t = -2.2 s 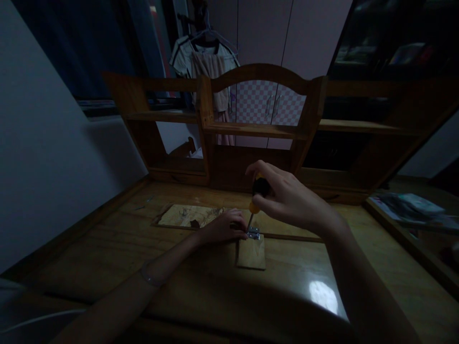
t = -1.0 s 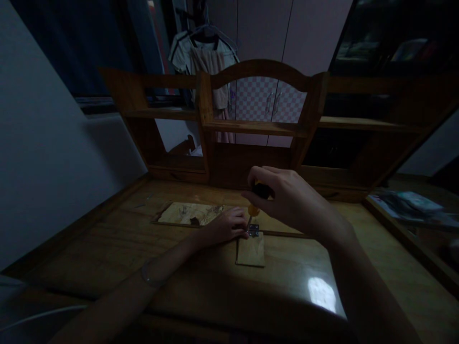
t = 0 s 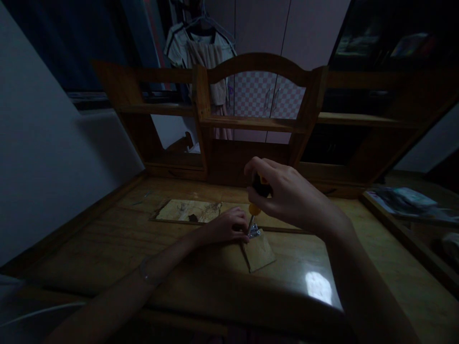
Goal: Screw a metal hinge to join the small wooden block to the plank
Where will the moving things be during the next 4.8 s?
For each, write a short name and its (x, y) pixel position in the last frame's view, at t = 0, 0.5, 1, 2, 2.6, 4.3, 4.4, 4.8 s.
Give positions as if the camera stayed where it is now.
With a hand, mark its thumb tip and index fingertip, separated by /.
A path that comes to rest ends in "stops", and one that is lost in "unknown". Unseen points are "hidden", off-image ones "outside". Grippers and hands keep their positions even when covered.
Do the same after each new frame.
yellow and black screwdriver: (255, 205) (253, 205) (252, 206) (251, 206) (251, 207) (323, 177) (319, 180) (288, 199)
small metal hinge: (254, 231) (252, 232) (251, 232) (253, 233) (253, 233) (275, 252) (275, 252) (273, 242)
left hand: (251, 243)/(247, 237) (248, 237)/(248, 237) (250, 243)/(247, 238) (252, 242)/(249, 239) (252, 242)/(249, 238) (158, 190)/(149, 192) (165, 186)/(157, 187) (260, 234)/(258, 223)
right hand: (256, 191)/(248, 181) (249, 186)/(246, 180) (251, 195)/(239, 175) (250, 197)/(239, 181) (249, 194)/(242, 181) (345, 145)/(342, 130) (338, 150)/(335, 136) (291, 179)/(288, 175)

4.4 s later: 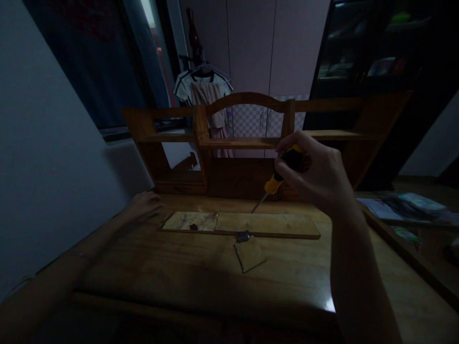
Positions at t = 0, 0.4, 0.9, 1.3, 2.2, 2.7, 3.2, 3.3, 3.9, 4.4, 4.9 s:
yellow and black screwdriver: (273, 184) (260, 201) (258, 204) (256, 205) (253, 204) (252, 206) (252, 205) stops
small metal hinge: (243, 236) (246, 232) (248, 228) (247, 228) (245, 228) stops
left hand: (171, 200)/(165, 201) (251, 237)/(249, 229) (253, 243)/(253, 237) (250, 240)/(250, 237) (251, 239)/(248, 238) (252, 239)/(249, 238) (253, 240)/(248, 238) (253, 240)/(249, 238) (253, 241)/(251, 237) (253, 242)/(252, 236) (249, 244)/(251, 237)
right hand: (281, 164)/(278, 154) (262, 185)/(260, 183) (258, 191)/(256, 189) (255, 193)/(253, 191) (254, 192)/(252, 189) (251, 194)/(252, 190) (247, 193)/(252, 186) (246, 192)/(251, 186) (243, 186)/(245, 182) stops

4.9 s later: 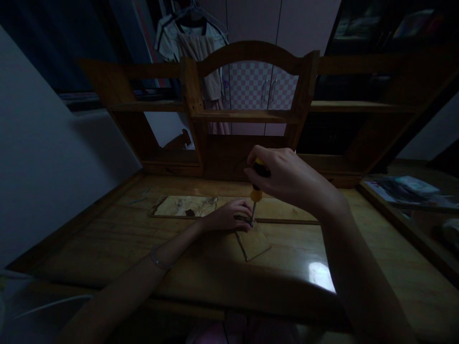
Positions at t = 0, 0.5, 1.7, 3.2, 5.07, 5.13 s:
yellow and black screwdriver: (257, 193) (258, 194) (263, 192) (254, 184) hidden (272, 190)
left hand: (252, 232)/(253, 224) (251, 221)/(254, 224) (251, 222)/(250, 218) (256, 220)/(252, 219) (246, 199)/(244, 198) (246, 198)/(245, 198)
right hand: (251, 172)/(250, 167) (254, 175)/(255, 174) (264, 178)/(259, 172) (263, 172)/(251, 158) unknown

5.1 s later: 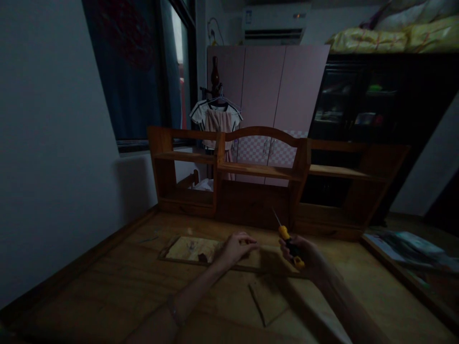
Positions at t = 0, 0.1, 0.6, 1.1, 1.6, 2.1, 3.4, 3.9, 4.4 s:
yellow and black screwdriver: hidden (285, 238) (274, 249) (274, 250) (280, 248) hidden (285, 247) (290, 246) hidden
small metal hinge: hidden hidden (263, 253) (264, 255) (269, 259) (270, 262) (267, 252) (270, 246) (267, 248)
left hand: (259, 245)/(257, 245) (260, 244)/(258, 244) (262, 246)/(262, 244) (264, 249)/(262, 246) (268, 252)/(267, 249) (267, 256)/(266, 252) (261, 240)/(259, 245) (264, 245)/(261, 244) (265, 249)/(261, 244)

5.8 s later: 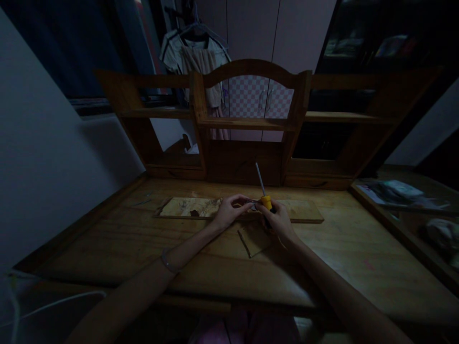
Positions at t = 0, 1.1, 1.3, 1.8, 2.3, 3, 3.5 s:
small metal hinge: (254, 205) (254, 207) (254, 206) (254, 206) (255, 206) (142, 199) hidden
left hand: (253, 205)/(251, 202) (252, 203)/(253, 202) (253, 204)/(253, 202) (252, 204)/(253, 203) (253, 205)/(253, 202) (144, 194)/(140, 197) unknown

